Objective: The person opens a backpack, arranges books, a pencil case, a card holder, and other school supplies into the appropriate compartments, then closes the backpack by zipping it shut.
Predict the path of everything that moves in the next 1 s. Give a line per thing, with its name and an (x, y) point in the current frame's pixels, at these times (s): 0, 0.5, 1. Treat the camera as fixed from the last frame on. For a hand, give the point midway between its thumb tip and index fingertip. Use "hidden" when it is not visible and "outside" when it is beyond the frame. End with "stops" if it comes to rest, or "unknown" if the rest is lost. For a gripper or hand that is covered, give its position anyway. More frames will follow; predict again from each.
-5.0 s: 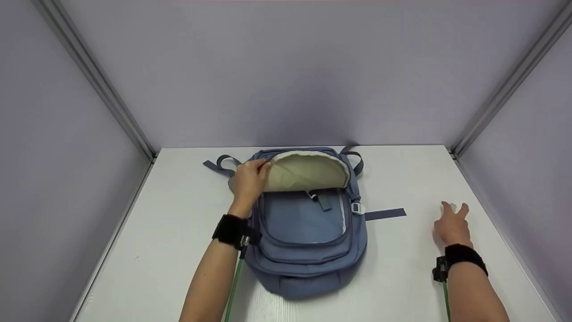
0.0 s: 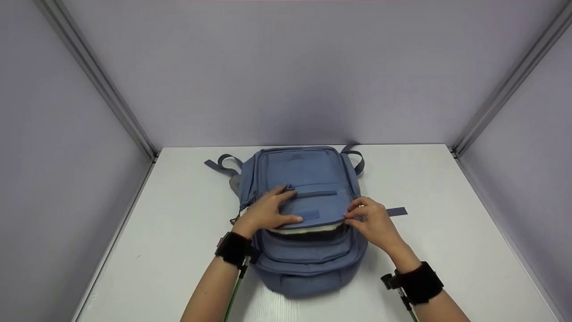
left hand: (297, 205) (298, 209) (311, 199)
right hand: (343, 220) (352, 199) (346, 189)

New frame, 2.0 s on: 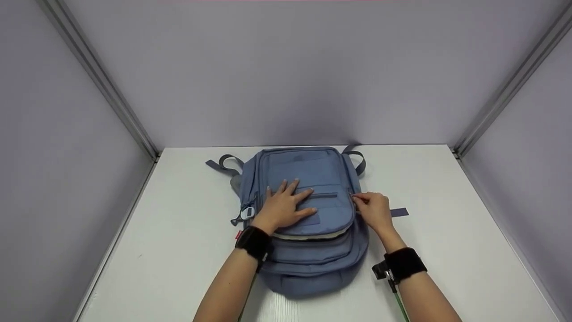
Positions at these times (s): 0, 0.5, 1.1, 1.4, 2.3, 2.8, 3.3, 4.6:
right hand: (352, 196) (357, 213) (350, 235) (337, 243) (301, 247) (312, 236) (305, 236) (312, 243)

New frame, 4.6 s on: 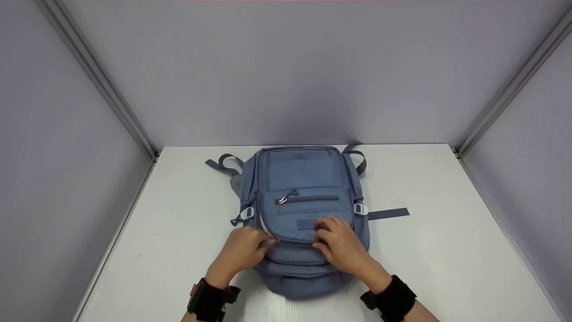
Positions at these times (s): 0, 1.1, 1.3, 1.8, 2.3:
left hand: (265, 247) (250, 221) (249, 212) (251, 198) (249, 198)

